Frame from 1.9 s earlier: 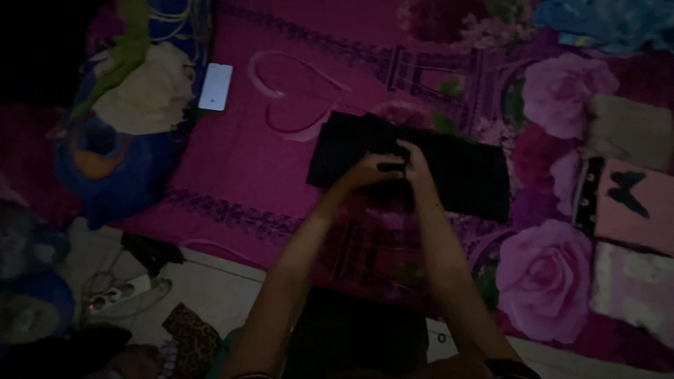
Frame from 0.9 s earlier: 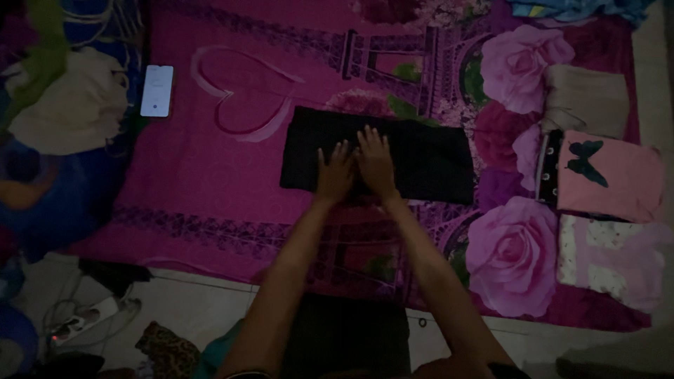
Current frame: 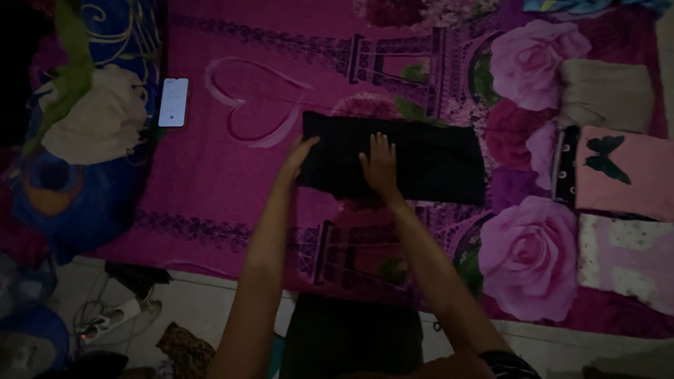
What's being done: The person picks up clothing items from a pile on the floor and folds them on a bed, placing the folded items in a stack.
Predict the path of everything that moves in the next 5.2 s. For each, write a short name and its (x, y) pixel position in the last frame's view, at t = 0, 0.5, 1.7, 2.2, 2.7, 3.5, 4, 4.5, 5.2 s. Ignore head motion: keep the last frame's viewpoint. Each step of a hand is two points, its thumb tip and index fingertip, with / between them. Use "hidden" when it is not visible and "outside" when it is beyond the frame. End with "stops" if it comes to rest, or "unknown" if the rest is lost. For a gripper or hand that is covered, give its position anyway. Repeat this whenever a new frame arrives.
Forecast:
black garment: (392, 159) (416, 150) (430, 161) (428, 157) (435, 159) (412, 193) (387, 246) (391, 243) (385, 241)
left hand: (317, 137)/(316, 133) (417, 135)/(401, 115) (444, 162)/(450, 136) (416, 147)/(417, 123) (406, 135)/(392, 140) (377, 164)/(386, 172) (352, 220)/(329, 203) (380, 242)/(393, 210) (342, 233)/(338, 215)
right hand: (362, 155)/(374, 135) (423, 120)/(402, 113) (466, 150)/(478, 137) (471, 152)/(483, 150) (476, 152)/(463, 158) (444, 201)/(431, 203) (430, 241)/(433, 237) (397, 245)/(407, 222) (427, 248)/(439, 232)

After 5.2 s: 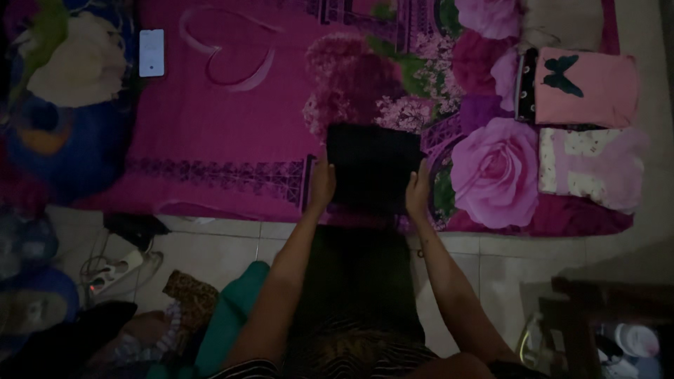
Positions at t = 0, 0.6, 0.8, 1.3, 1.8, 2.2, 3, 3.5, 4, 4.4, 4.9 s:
black garment: (373, 168) (372, 168) (369, 170) (374, 160) (394, 149) (441, 98) (531, 23) (531, 19) (552, 13) (546, 23) (546, 23)
left hand: (331, 164)/(326, 149) (342, 183)/(326, 158) (332, 192)/(321, 167) (330, 145)/(332, 147) (358, 137)/(365, 143) (413, 66)/(420, 74) outside (561, 29)/(581, 9) (537, 36)/(544, 23) (505, 14)/(507, 2) (396, 26)/(395, 11)
right hand: (412, 169)/(423, 155) (407, 174)/(415, 175) (407, 171)/(413, 175) (410, 167)/(402, 164) (437, 144)/(428, 146) (491, 92)/(481, 91) (545, 33)/(528, 37) (540, 40)/(531, 36) (562, 21)/(565, 19) (556, 25)/(572, 17) (451, 17)/(459, 1)

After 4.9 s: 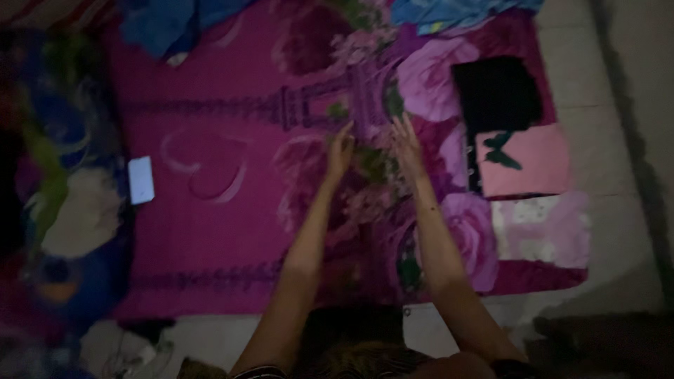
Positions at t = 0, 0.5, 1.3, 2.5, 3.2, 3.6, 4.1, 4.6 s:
left hand: (353, 136)/(351, 122) (275, 214)/(276, 201) (246, 272)/(248, 255) outside outside outside outside outside
right hand: (399, 133)/(405, 114) (336, 210)/(344, 187) (321, 266)/(324, 241) outside outside outside outside outside

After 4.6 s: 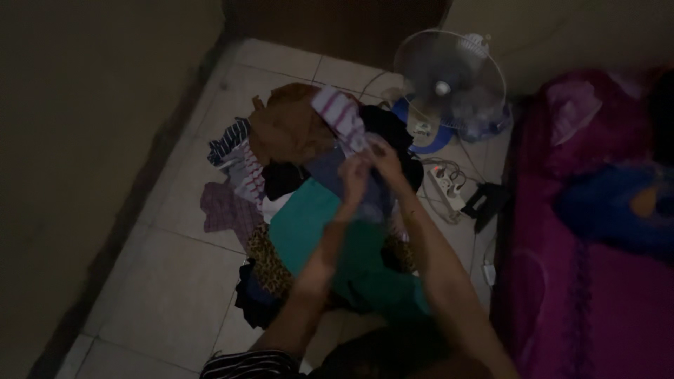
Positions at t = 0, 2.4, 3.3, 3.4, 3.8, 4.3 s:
white shirt with purple stripes: (341, 119) outside outside outside outside outside
left hand: (365, 163)/(364, 160) outside outside outside outside outside

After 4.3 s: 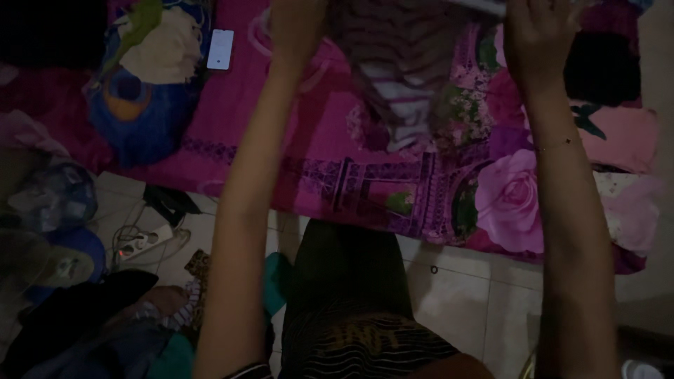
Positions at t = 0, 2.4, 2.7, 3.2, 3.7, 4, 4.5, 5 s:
white shirt with purple stripes: (405, 63) (421, 100) (366, 151) (359, 150) (362, 158) (368, 144) (377, 144) (374, 125)
left hand: (322, 9)/outside (287, 113)/(293, 114) (264, 167)/(261, 171) (315, 83)/(312, 65) (326, 68)/(321, 69) (319, 39)/(318, 31) (324, 45)/(323, 42) (336, 23)/(331, 17)
right hand: (537, 10)/outside outside (320, 87)/(310, 73) (375, 103)/(374, 83) (434, 131)/(441, 125) (454, 99)/(460, 100) (474, 102)/(465, 94) (474, 69)/(484, 52)

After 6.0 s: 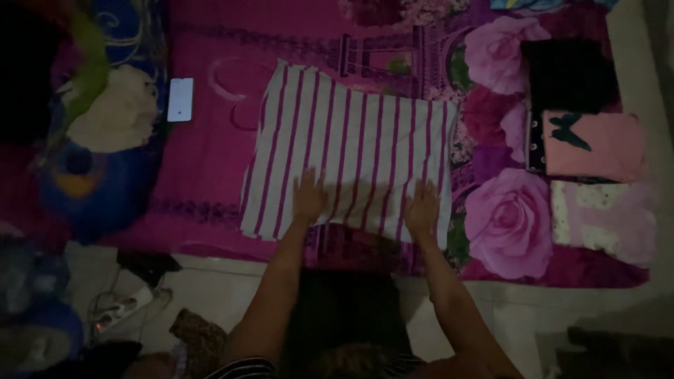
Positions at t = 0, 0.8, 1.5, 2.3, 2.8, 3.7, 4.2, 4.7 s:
white shirt with purple stripes: (350, 158) (354, 162) (356, 165) (353, 170) (353, 172) (352, 178) stops
left hand: (327, 191)/(321, 170) (308, 226)/(308, 216) (296, 224)/(302, 214) (244, 221)/(231, 220) (232, 216)/(223, 214) (347, 125)/(349, 108) (320, 94)/(318, 79) (296, 104)/(278, 77)
right hand: (408, 194)/(421, 176) (444, 238)/(453, 237) (445, 242)/(448, 244) (392, 253)/(394, 228) (414, 250)/(411, 234) (417, 132)/(427, 112) (440, 117)/(445, 99) (450, 115)/(448, 108)

